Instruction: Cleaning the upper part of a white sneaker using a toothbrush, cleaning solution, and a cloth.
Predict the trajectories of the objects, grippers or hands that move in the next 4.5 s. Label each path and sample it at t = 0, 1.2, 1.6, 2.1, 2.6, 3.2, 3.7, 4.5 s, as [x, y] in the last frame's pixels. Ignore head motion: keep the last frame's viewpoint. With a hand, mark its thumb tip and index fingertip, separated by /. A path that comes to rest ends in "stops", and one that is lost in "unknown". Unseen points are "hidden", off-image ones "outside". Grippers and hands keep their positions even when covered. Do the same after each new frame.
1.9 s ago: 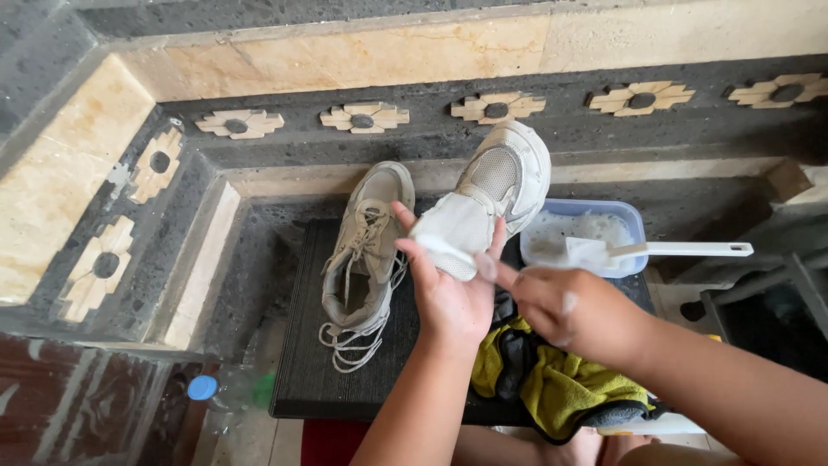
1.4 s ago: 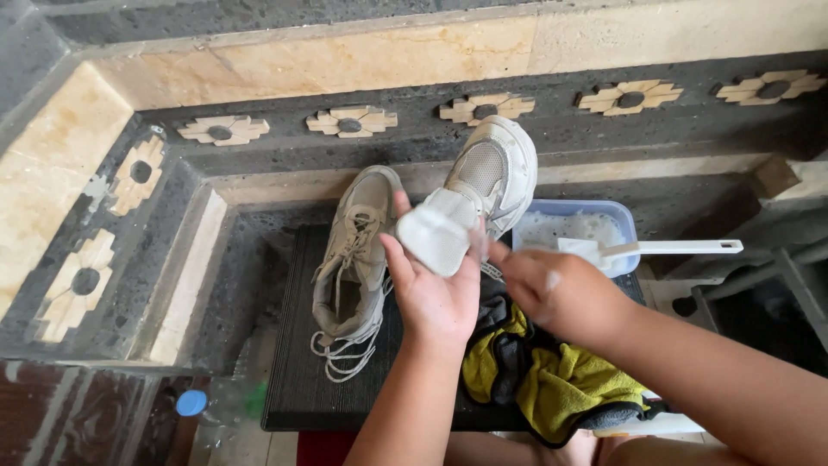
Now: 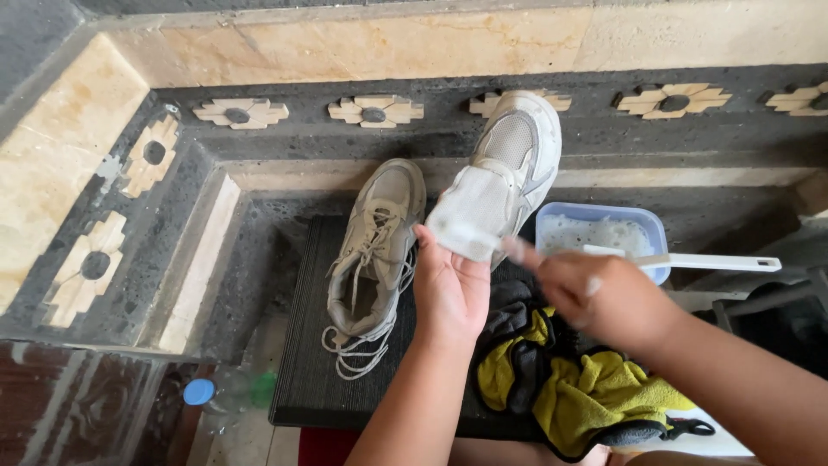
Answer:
white and green toothbrush: [512, 249] [545, 202] [529, 247] [532, 245] [590, 261] [592, 258] [589, 286] [603, 253]
left hand: [409, 221]/[451, 194] [425, 223]/[445, 206] [422, 218]/[445, 205] [424, 219]/[449, 207] [429, 229]/[456, 212] [440, 233]/[461, 210] [478, 232]/[483, 217] [465, 235]/[473, 210]
right hand: [543, 281]/[533, 291] [564, 251]/[553, 251] [552, 274]/[547, 274] [563, 270]/[544, 256] [612, 276]/[591, 254] [609, 277]/[596, 252] [617, 307]/[591, 283] [621, 282]/[610, 251]

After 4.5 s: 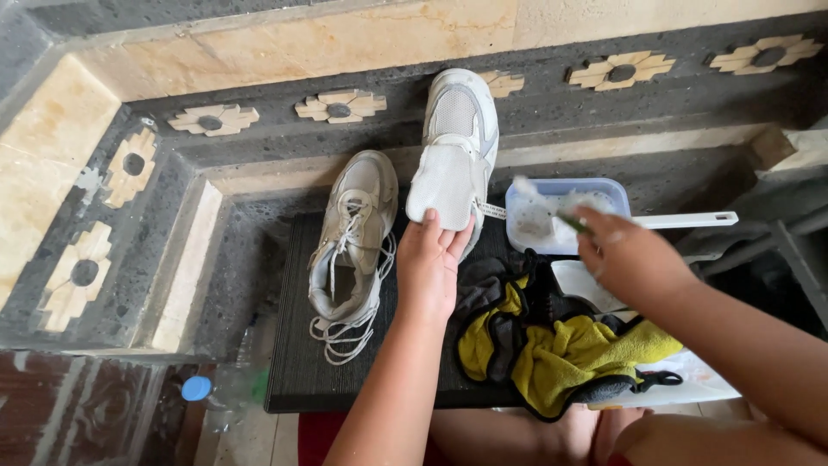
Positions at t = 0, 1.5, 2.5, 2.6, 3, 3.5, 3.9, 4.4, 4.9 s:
white sneaker without laces: [455, 162] [456, 159] [489, 172] [493, 174] [489, 173] [468, 170] [458, 168] [461, 168] [466, 176]
white and green toothbrush: [567, 217] [592, 224] [525, 236] [531, 212] [509, 230] [509, 195] [495, 228] [509, 203] [503, 214]
left hand: [429, 208]/[439, 187] [443, 212]/[451, 193] [453, 240]/[461, 224] [449, 238]/[456, 217] [433, 232]/[438, 209] [430, 234]/[435, 218] [423, 230]/[428, 208] [430, 223]/[433, 206] [452, 245]/[446, 233]
right hand: [584, 243]/[573, 216] [611, 256]/[624, 268] [545, 252]/[525, 237] [545, 237]/[533, 223] [531, 248]/[515, 227] [537, 234]/[521, 210] [518, 235]/[531, 240] [526, 229]/[506, 204] [523, 232]/[509, 196]

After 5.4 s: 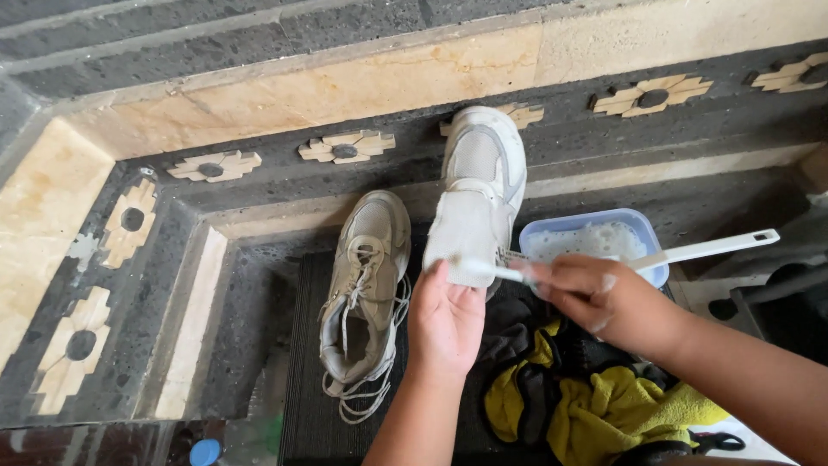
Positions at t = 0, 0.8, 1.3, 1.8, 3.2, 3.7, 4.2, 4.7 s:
white sneaker without laces: [476, 198] [461, 205] [460, 206] [469, 206] [479, 243] stops
white and green toothbrush: [523, 276] [530, 265] [527, 248] [530, 244] [590, 292] [600, 275] [615, 291] [603, 280]
left hand: [445, 263]/[453, 232] [419, 256]/[437, 228] [417, 259]/[450, 225] [445, 262]/[459, 225] [531, 379]/[518, 330] [519, 421]/[501, 364] [479, 423]/[451, 369] [489, 423]/[472, 374]
right hand: [542, 283]/[527, 283] [545, 275]/[518, 281] [539, 281]/[521, 261] [537, 253]/[529, 260] [661, 314]/[602, 280] [639, 288]/[604, 258] [644, 298]/[619, 273] [640, 292]/[609, 263]

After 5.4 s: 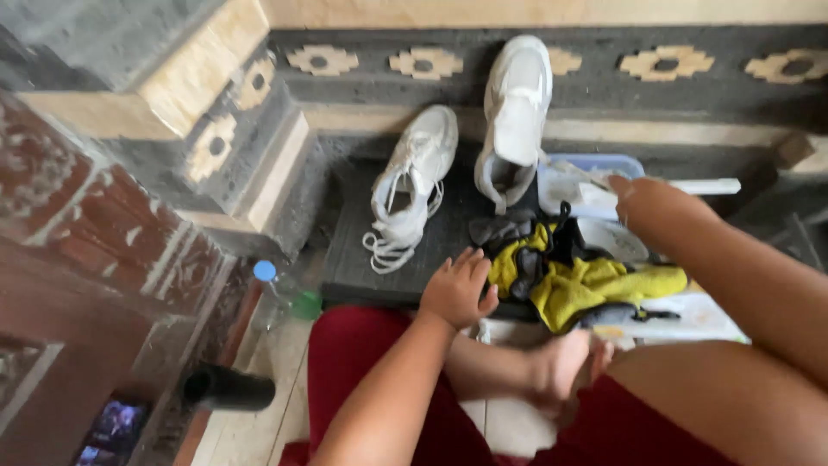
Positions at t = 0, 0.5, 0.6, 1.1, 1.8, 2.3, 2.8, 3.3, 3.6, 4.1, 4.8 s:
white sneaker without laces: [515, 120] [515, 120] [515, 120] [515, 120] [508, 96] [485, 117] [480, 142] [491, 130] [498, 136] [493, 118] [491, 134]
white and green toothbrush: [593, 179] [626, 186] [629, 187] [617, 199] [625, 162] [660, 126] [556, 135] [545, 162] [556, 158] [542, 155] [546, 141]
left hand: [494, 292]/[488, 268] [493, 289]/[483, 278] [493, 290]/[485, 274] [503, 224]/[483, 200] [498, 162]/[500, 151] [442, 150]/[454, 147] [430, 169]/[453, 155] [449, 171]/[475, 147] [478, 178]/[496, 164] [478, 172]/[478, 168] [474, 184]/[478, 179]
right hand: [646, 215]/[620, 183] [655, 210]/[646, 181] [655, 216]/[645, 183] [637, 214]/[629, 205] [660, 182]/[649, 176] [685, 153]/[680, 134] [582, 174]/[579, 152] [559, 188]/[544, 186] [571, 189]/[560, 171] [549, 178]/[544, 168] [562, 157]/[561, 150]

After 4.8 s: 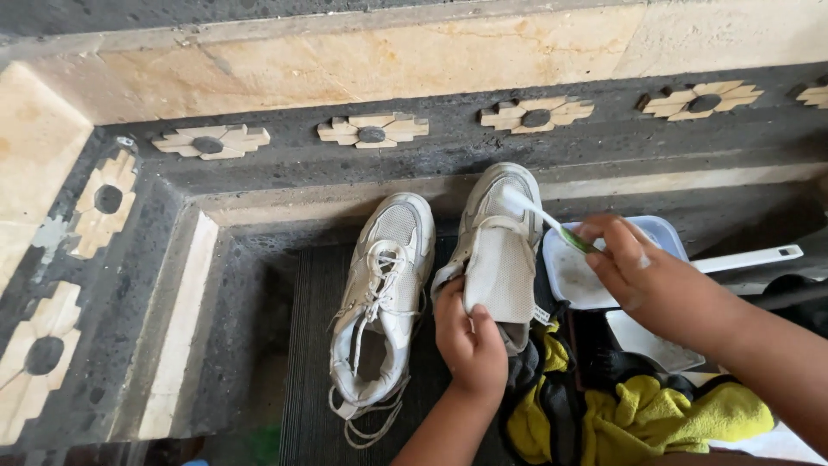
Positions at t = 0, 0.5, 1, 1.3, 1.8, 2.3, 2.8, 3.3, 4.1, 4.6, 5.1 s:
white and green toothbrush: [563, 232] [565, 248] [579, 252] [578, 260] [556, 253] [548, 258] [550, 257] [565, 254] [575, 259] [565, 248] [552, 253]
right hand: [593, 260]/[585, 243] [600, 275]/[591, 258] [617, 275]/[609, 264] [615, 275]/[607, 265] [590, 277]/[592, 269] [580, 282]/[577, 274] [581, 282]/[583, 276] [593, 281]/[589, 281] [607, 282]/[606, 281] [591, 273]/[587, 273] [585, 275]/[585, 271]

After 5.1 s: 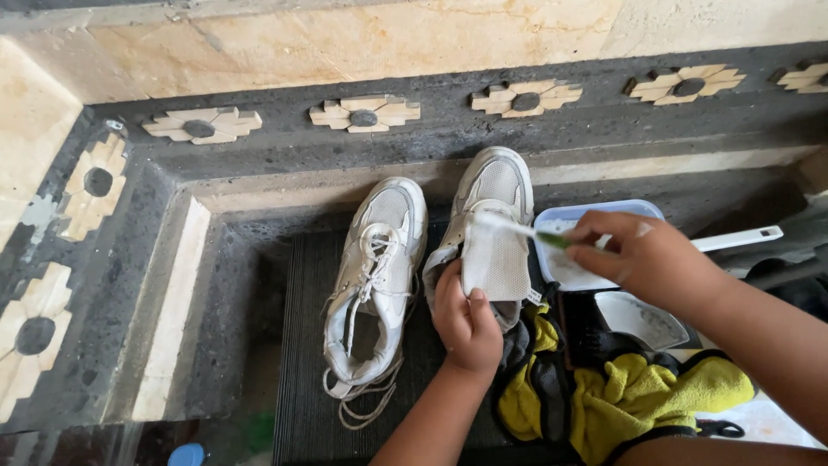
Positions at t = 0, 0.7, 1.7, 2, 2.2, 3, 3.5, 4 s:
white and green toothbrush: [541, 236] [541, 240] [567, 243] [544, 274] [545, 272] [549, 265] [557, 271] [547, 269]
left hand: [473, 291]/[471, 272] [472, 291]/[478, 275] [467, 292]/[464, 267] [452, 282]/[459, 267] [441, 277]/[443, 262] [435, 277]/[434, 256] stops
right hand: [573, 256]/[573, 252] [574, 260]/[574, 254] [601, 265]/[596, 260] [583, 285]/[576, 288] [578, 286]/[574, 287] [582, 278]/[577, 270] [589, 284]/[590, 287] [582, 284]/[580, 283]

